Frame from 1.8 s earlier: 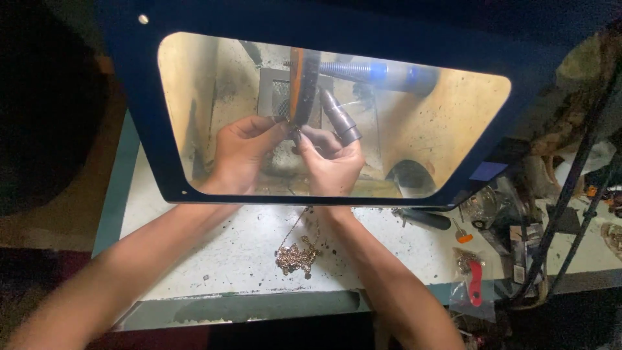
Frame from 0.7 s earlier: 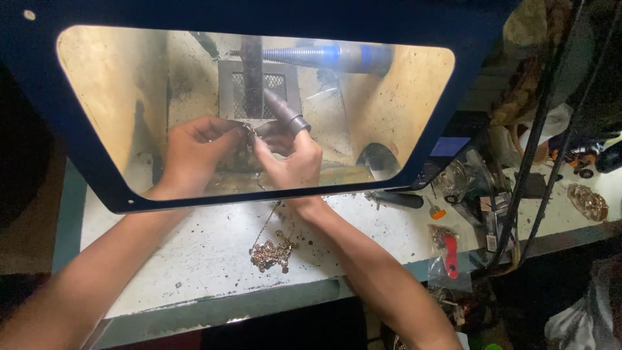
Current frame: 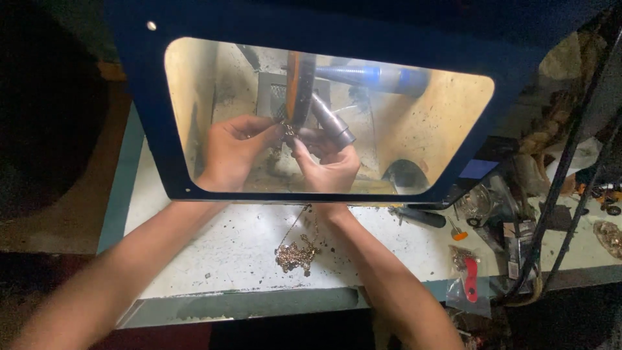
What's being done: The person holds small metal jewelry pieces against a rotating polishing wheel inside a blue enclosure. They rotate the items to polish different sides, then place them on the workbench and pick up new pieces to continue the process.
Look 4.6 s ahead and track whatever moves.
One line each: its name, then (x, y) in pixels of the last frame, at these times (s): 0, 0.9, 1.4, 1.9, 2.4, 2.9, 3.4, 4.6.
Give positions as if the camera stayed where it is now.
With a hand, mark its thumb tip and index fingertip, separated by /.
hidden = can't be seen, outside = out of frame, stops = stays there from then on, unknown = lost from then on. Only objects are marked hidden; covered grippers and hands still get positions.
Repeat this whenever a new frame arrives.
right hand: (284, 135)/(317, 99) (286, 135)/(316, 101) (280, 135)/(311, 103) (284, 136)/(323, 94) (286, 136)/(319, 98) (289, 134)/(309, 120) (284, 139)/(324, 101) (298, 128)/(312, 113)

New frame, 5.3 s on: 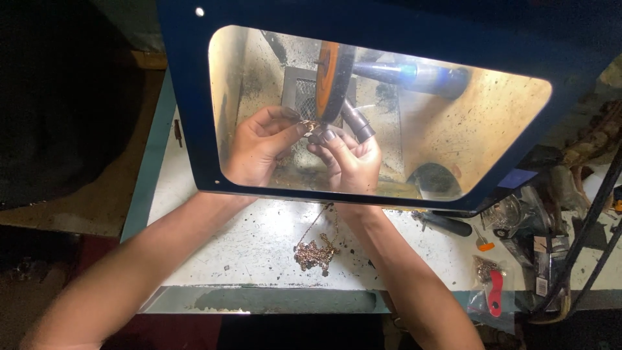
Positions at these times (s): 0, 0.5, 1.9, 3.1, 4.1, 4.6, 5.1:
small gold jewelry chain: (311, 127) (318, 140) (308, 136) (310, 125) (319, 129) (317, 124) (314, 123)
left hand: (312, 125)/(299, 111) (323, 152)/(316, 133) (302, 129)/(302, 118) (306, 125)/(302, 110) (309, 131)/(308, 113) (308, 124)/(306, 108) (302, 120)/(300, 104)
right hand: (325, 132)/(344, 107) (323, 126)/(348, 104) (306, 144)/(308, 140) (317, 127)/(318, 134) (328, 132)/(324, 137) (333, 130)/(333, 131) (324, 132)/(324, 132)

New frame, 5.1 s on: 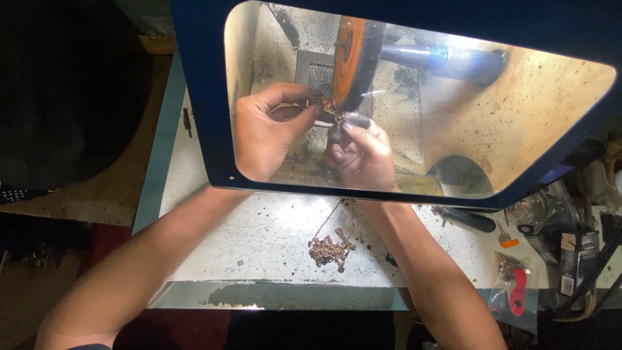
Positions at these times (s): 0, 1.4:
right hand: (344, 121)/(344, 121) (337, 127)/(323, 127)

